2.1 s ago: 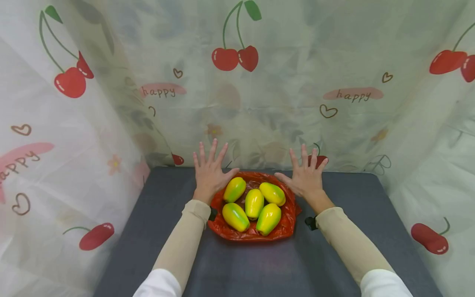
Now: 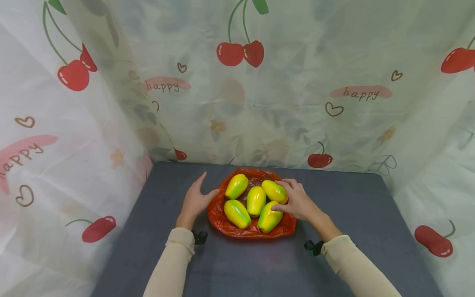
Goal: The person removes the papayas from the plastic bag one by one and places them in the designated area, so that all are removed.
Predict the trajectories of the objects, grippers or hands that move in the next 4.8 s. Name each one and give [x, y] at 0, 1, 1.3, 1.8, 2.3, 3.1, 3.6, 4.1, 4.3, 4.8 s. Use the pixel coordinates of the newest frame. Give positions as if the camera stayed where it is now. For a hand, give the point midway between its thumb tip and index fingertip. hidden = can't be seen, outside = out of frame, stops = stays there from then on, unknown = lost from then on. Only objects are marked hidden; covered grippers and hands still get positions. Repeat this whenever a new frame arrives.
yellow-green papaya: [270, 217] [270, 217] [268, 217] [268, 218] [267, 218] [265, 213] [268, 203] [277, 194] [281, 192] [297, 185]
left hand: [213, 179] [212, 193] [214, 195] stops
right hand: [272, 193] [265, 207] [263, 210] [264, 213] [263, 215] [262, 211] [265, 200] [274, 190] [280, 189] [294, 183]

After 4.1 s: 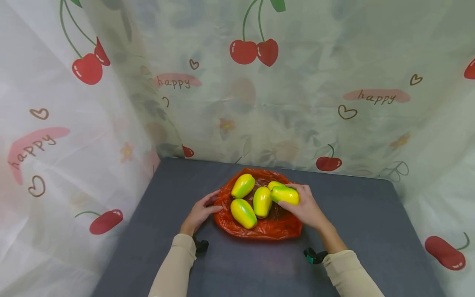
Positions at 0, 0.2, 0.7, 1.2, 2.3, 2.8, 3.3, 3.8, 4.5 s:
yellow-green papaya: [285, 196] [288, 194] [305, 187] [321, 188] [336, 191] [334, 193] stops
right hand: [281, 192] [288, 191] [302, 185] [319, 187] [336, 190] [335, 190] [333, 191] [331, 188] [315, 186]

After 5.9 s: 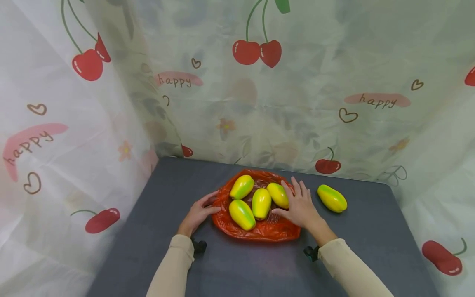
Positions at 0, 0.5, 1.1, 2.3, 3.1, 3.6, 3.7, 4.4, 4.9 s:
yellow-green papaya: [279, 195] [279, 195] [278, 194] [285, 185] [307, 177] [325, 177] [329, 178] [352, 185] [357, 193]
right hand: [277, 194] [274, 194] [276, 194] [284, 184] [304, 177] [322, 177] [326, 178] [349, 184] [355, 191]

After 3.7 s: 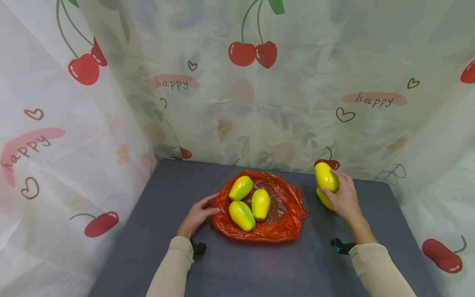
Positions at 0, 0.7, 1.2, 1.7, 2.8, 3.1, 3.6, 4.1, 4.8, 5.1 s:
yellow-green papaya: [327, 177] [350, 184] [356, 192] [356, 196] [351, 197] stops
right hand: [324, 178] [347, 184] [354, 191] [354, 195] [351, 197] [350, 191] [340, 183] [324, 182] [307, 185] [299, 187]

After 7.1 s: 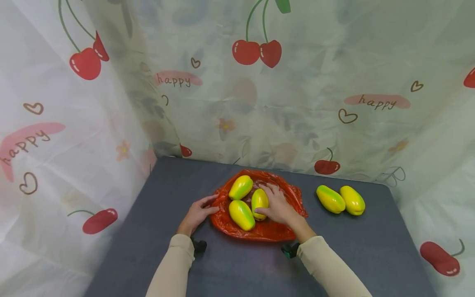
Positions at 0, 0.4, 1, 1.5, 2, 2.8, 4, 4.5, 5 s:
yellow-green papaya: [260, 204] [260, 204] [259, 204] [259, 204] [263, 201] [285, 200] [316, 214] [321, 220] [321, 220]
right hand: [257, 194] [257, 193] [255, 196] [255, 197] [259, 193] [281, 193] [311, 205] [315, 212] [316, 212]

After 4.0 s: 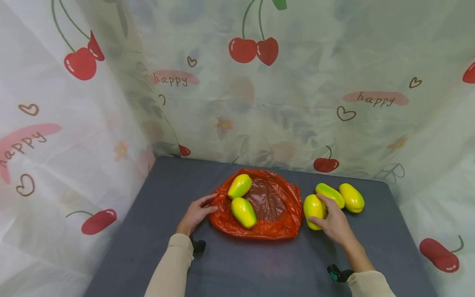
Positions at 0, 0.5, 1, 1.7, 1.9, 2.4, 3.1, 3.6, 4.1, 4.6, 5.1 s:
yellow-green papaya: [315, 212] [320, 218] stops
right hand: [310, 203] [314, 210] [315, 210] [317, 210] [317, 207] [313, 200] [299, 196] [283, 195] [266, 197] [252, 199] [242, 200]

